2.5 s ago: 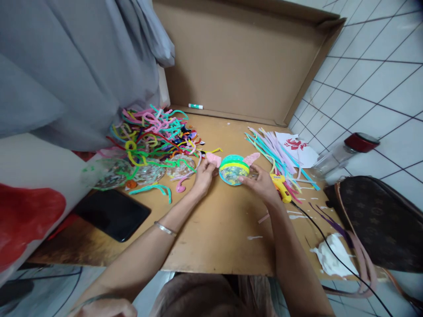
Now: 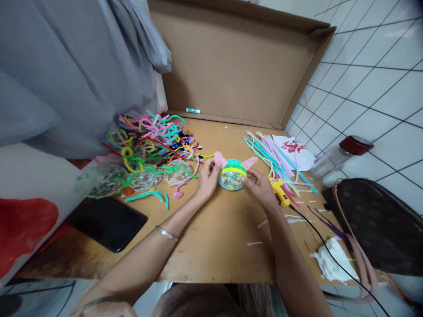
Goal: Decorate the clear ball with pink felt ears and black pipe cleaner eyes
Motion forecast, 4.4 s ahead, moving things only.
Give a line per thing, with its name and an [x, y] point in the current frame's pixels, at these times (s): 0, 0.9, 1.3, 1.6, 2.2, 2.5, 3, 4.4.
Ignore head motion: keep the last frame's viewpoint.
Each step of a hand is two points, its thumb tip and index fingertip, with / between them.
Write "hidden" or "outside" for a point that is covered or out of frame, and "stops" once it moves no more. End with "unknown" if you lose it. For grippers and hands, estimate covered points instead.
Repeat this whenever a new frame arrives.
loose pink ear piece: [220, 160] [219, 159] [218, 159] [219, 161] [223, 165] [228, 172] [231, 175] [240, 169]
left hand: [221, 163]/[221, 163] [220, 162]/[220, 163] [220, 162]/[219, 163] [221, 163]/[221, 165] [226, 169]/[219, 171] [232, 179]/[226, 180] [228, 173]/[226, 169] [237, 181]/[232, 174]
right hand: [241, 177]/[243, 171] [247, 174]/[248, 172] [244, 176]/[242, 170] [244, 176]/[242, 169] [236, 180]/[233, 171] [234, 185]/[228, 176] [233, 181]/[231, 179] [244, 175]/[243, 183]

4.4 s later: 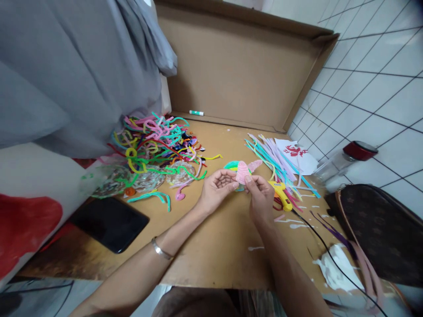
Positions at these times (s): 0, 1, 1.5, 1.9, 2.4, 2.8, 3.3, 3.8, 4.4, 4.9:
loose pink ear piece: [243, 173] [240, 174] [240, 176] [238, 176] [237, 176] [239, 175] [236, 179] stops
left hand: [239, 184]/[234, 177] [239, 183]/[234, 181] [238, 185]/[235, 181] [238, 185]/[235, 185] [238, 185]/[236, 187] [239, 185]/[235, 186] [241, 184]/[233, 189] [233, 175]/[233, 178] [231, 174]/[233, 182] [235, 178]/[233, 179]
right hand: [247, 178]/[246, 186] [239, 181]/[242, 185] [246, 178]/[243, 189] [245, 177]/[241, 189] [242, 178]/[239, 186] [243, 180]/[242, 187] [242, 180]/[241, 184] [240, 181]/[238, 186] stops

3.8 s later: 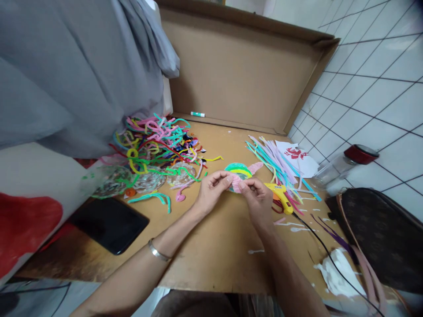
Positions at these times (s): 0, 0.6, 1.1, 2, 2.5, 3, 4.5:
loose pink ear piece: [236, 182] [236, 182] [236, 183] [239, 190] [240, 191] [239, 190] [226, 175]
right hand: [240, 183]/[239, 189] [240, 183]/[240, 187] [239, 183]/[239, 189] [241, 185]/[242, 186] [238, 185]/[241, 188] [238, 185]/[240, 187] [254, 177]/[252, 177]

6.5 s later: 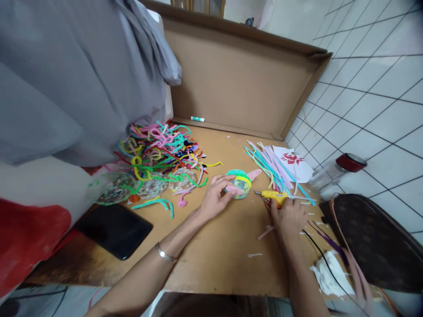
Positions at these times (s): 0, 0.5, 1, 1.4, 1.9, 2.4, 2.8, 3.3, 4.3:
loose pink ear piece: [232, 189] [234, 198] [223, 187] [218, 181] [225, 189] [228, 195] [227, 193] [224, 187] hidden
left hand: [236, 192]/[236, 191] [238, 201]/[240, 201] [228, 187]/[225, 188] [223, 180]/[220, 182] [228, 192]/[228, 191] [230, 198]/[234, 197] [229, 196]/[232, 195] [226, 188]/[226, 189] [234, 198]/[229, 180]
right hand: [275, 199]/[284, 200] [246, 188]/[239, 181] [243, 198]/[234, 189] [246, 202]/[236, 191] [245, 200]/[236, 190] [238, 197]/[235, 190] [238, 196]/[234, 191] [238, 195]/[233, 189] [240, 193]/[234, 188]

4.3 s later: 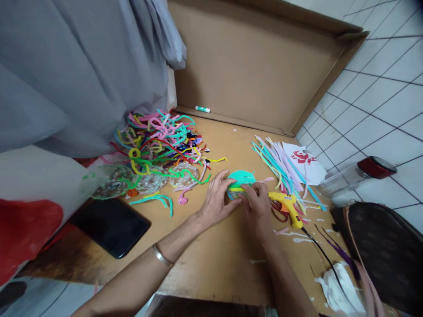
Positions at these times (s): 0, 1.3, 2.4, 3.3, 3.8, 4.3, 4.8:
left hand: [238, 200]/[234, 180] [237, 203]/[241, 186] stops
right hand: [245, 195]/[239, 189] [249, 208]/[246, 188] stops

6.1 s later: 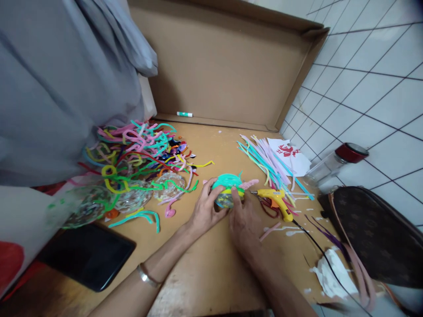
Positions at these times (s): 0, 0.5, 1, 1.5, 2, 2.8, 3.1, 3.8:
yellow hot glue gun: [278, 200] [273, 195] [297, 192] [265, 181] [259, 180] [256, 178] [255, 177] [251, 176]
right hand: [238, 208]/[232, 189] [271, 200]/[284, 204] [288, 196]/[299, 198] [263, 187]/[272, 184] [259, 187]/[267, 182] [261, 185]/[264, 180] [259, 185]/[263, 178] [257, 183]/[260, 179]

